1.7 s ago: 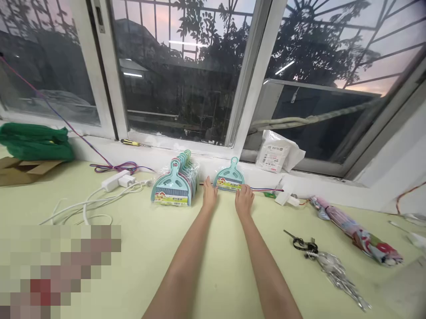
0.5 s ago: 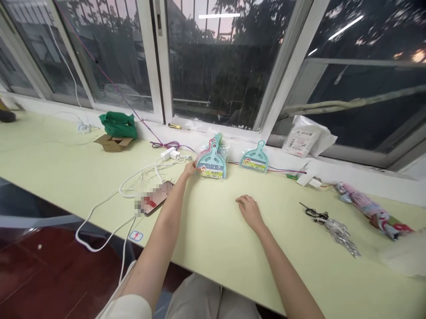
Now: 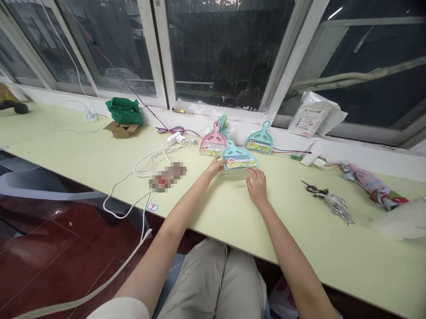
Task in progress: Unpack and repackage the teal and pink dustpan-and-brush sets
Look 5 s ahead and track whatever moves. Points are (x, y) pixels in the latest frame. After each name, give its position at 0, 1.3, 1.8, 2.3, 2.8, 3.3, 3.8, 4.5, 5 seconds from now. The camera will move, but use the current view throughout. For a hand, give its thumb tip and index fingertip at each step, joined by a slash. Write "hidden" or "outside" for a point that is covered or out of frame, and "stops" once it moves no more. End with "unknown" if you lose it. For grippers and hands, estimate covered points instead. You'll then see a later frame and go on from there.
teal dustpan: (238, 159) (255, 168) (253, 165) (254, 170) (254, 177) (240, 159) (232, 182) (259, 191) (255, 188)
teal hand brush: (238, 157) (254, 165) (252, 162) (254, 169) (256, 176) (267, 178) (270, 192) (258, 190) (254, 186)
yellow-green label card: (241, 163) (261, 172) (259, 170) (300, 191) (306, 191) stops
clear plastic bag: (236, 157) hidden (163, 155) stops
right hand: (247, 177)/(245, 171) (262, 176)/(266, 171) (259, 175)/(264, 171) (287, 173)/(278, 177) (261, 170)/(259, 172) (273, 169)/(269, 172) (265, 185)/(270, 185) (252, 183)/(254, 182) (247, 182)/(245, 181)

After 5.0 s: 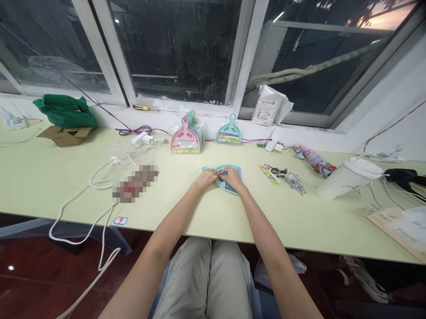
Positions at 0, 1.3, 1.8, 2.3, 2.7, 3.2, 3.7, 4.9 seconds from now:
teal dustpan: (230, 180) (204, 161) (213, 161) (214, 163) (217, 162) (224, 160) (227, 158) (216, 160)
teal hand brush: (228, 178) (203, 159) (212, 160) (212, 160) (216, 159) (223, 158) (225, 156) (215, 158)
yellow-green label card: (270, 175) (231, 168) (219, 164) (217, 165) (222, 163) (229, 162) (234, 159) (223, 163)
clear plastic bag: (125, 159) (125, 159) (125, 159) (125, 159) (125, 159) (134, 144) (189, 148) (197, 148)
left hand: (216, 177)/(218, 179) (196, 159)/(197, 158) (208, 161)/(206, 160) (212, 167)/(208, 160) (200, 158)/(199, 156) (137, 158)/(138, 157) (192, 160)/(191, 159) (198, 153)/(194, 151)
right hand: (220, 176)/(219, 175) (231, 173)/(229, 170) (217, 170)/(215, 165) (220, 167)/(226, 161) (224, 169)/(227, 165) (228, 167)/(233, 164) (234, 166)/(236, 161) (223, 167)/(226, 164)

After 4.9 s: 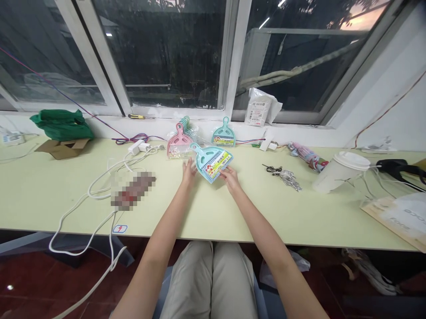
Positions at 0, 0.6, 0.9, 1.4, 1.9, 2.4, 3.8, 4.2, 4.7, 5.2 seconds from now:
teal dustpan: (212, 163) (216, 158) (216, 160) (217, 157) (223, 158) (222, 159) (215, 160) (215, 161) (218, 161) (220, 158)
teal hand brush: (210, 160) (215, 156) (214, 157) (216, 155) (221, 155) (221, 156) (214, 158) (215, 158) (217, 159) (219, 156)
yellow-green label card: (217, 165) (219, 164) (220, 162) (222, 163) (227, 166) (225, 168) (222, 165) stops
clear plastic bag: (191, 152) (206, 151) (206, 152) (213, 151) (221, 153) (221, 154) (214, 157) (214, 158) (218, 159) (220, 157)
left hand: (194, 157)/(190, 155) (208, 162)/(210, 160) (205, 159)/(210, 159) (213, 165)/(204, 156) (217, 168)/(207, 157) (215, 169)/(206, 158) (208, 166)/(209, 167) (210, 167)/(212, 167) (216, 171)/(218, 170) (211, 164)/(200, 156)
right hand: (218, 169)/(221, 166) (219, 168)/(223, 164) (221, 168)/(224, 162) (221, 167)/(224, 165) (233, 162)/(234, 162) (236, 163)/(235, 164) (218, 169)/(223, 167) (218, 169)/(223, 167) (221, 169)/(225, 167) (222, 167)/(227, 166)

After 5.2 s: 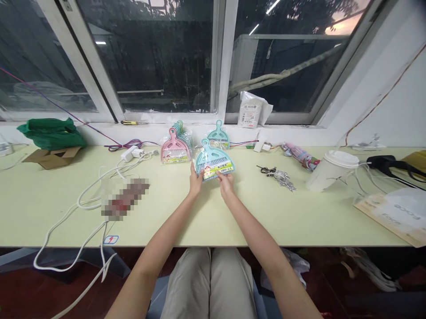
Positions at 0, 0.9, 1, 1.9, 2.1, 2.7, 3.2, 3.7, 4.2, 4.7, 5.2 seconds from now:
teal dustpan: (213, 162) (213, 161) (213, 162) (210, 163) (209, 163) (210, 164) (197, 166) (205, 172) (214, 168) (214, 163) (217, 150)
teal hand brush: (212, 159) (212, 158) (212, 159) (209, 161) (209, 160) (209, 161) (196, 163) (204, 169) (214, 166) (214, 160) (217, 147)
yellow-green label card: (217, 168) (217, 168) (217, 169) (214, 169) (213, 169) (213, 170) (199, 170) (205, 179) (215, 174) (213, 171) (217, 157)
clear plastic bag: (212, 161) (213, 162) (213, 162) (210, 167) (210, 167) (210, 168) (198, 169) (205, 172) (214, 169) (214, 163) (217, 150)
left hand: (204, 168)/(193, 161) (205, 167)/(206, 165) (206, 170)/(205, 167) (204, 170)/(202, 165) (204, 172)/(200, 164) (204, 173)/(200, 164) (192, 172)/(193, 167) (200, 178)/(200, 174) (207, 178)/(200, 163) (200, 170)/(198, 168) (205, 159)/(205, 158)
right hand: (216, 171)/(220, 169) (217, 170)/(222, 168) (216, 171)/(220, 169) (214, 173)/(219, 170) (214, 173)/(218, 170) (212, 173)/(217, 171) (223, 177)/(220, 163) (219, 176)/(220, 174) (225, 174)/(228, 169) (224, 172)/(230, 168) (229, 157)/(229, 150)

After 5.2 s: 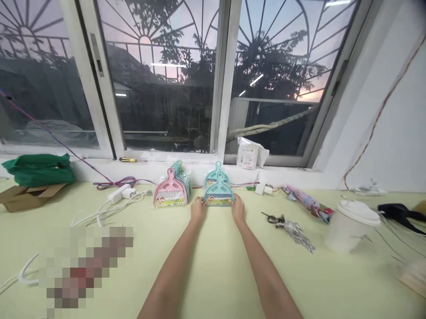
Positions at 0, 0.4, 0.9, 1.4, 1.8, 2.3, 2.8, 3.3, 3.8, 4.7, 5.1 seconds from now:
teal dustpan: (218, 192) (217, 178) stops
teal hand brush: (218, 190) (217, 176) stops
yellow-green label card: (218, 201) (216, 185) (216, 186) (220, 188) stops
clear plastic bag: (218, 192) (217, 178) stops
pink dustpan-and-brush set: (170, 191) (170, 191) (170, 191) (167, 197) (171, 211) (193, 211) (218, 211) (217, 209) stops
yellow-green label card: (169, 203) (169, 203) (169, 203) (164, 210) (171, 225) (196, 226) (226, 227) (224, 226) stops
clear plastic bag: (170, 191) (170, 191) (170, 191) (167, 197) (171, 211) (193, 210) (217, 210) (215, 207) stops
packaged teal dustpan-and-brush set: hidden hidden hidden (169, 184) (169, 184) (169, 184) (162, 220) (167, 199) (166, 187) (174, 184) (175, 182)
left hand: (205, 202)/(206, 201) (205, 186)/(202, 177) (207, 187)/(206, 183) (184, 196)/(183, 189) (160, 209)/(159, 211) unknown
right hand: (231, 201)/(232, 193) (228, 185)/(229, 176) (227, 185)/(233, 176) (215, 205)/(213, 196) (191, 230)/(189, 224) (219, 222)/(216, 225) (222, 223)/(227, 227) (221, 223)/(225, 225) (219, 221)/(223, 223) stops

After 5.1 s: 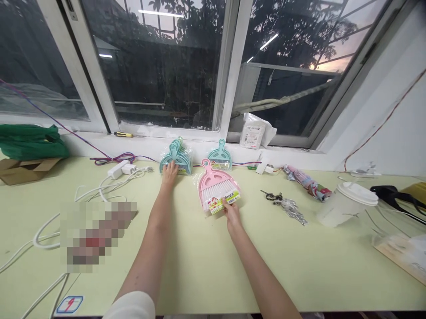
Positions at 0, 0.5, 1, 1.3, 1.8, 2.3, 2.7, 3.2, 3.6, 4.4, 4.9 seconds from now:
pink dustpan-and-brush set: (216, 188) (216, 188) (208, 189) (189, 193) (193, 196) (206, 195) (200, 206) (213, 198) (215, 193) (223, 198) (219, 208)
yellow-green label card: (223, 202) (223, 202) (220, 202) (243, 196) (256, 206) (260, 205) stops
clear plastic bag: (215, 186) (215, 186) (208, 190) (191, 198) (195, 203) (206, 199) (192, 201) (83, 201) (75, 208) stops
left hand: (175, 171)/(178, 166) (178, 174)/(176, 165) (204, 193)/(200, 183) (186, 195)/(181, 189) (187, 198)/(181, 190) (198, 198)/(191, 188) (174, 195)/(177, 191) (57, 191)/(37, 190) (197, 189)/(200, 186) (216, 212)/(214, 196) (208, 206)/(212, 193)
right hand: (220, 199)/(224, 200) (221, 198)/(224, 200) (217, 200)/(218, 201) (241, 198)/(246, 199) (251, 196)/(257, 191) (214, 205)/(215, 204) (212, 211)/(212, 210) (222, 205)/(223, 203) (223, 202)/(223, 202) (224, 202)/(225, 199) (224, 202)/(226, 203)

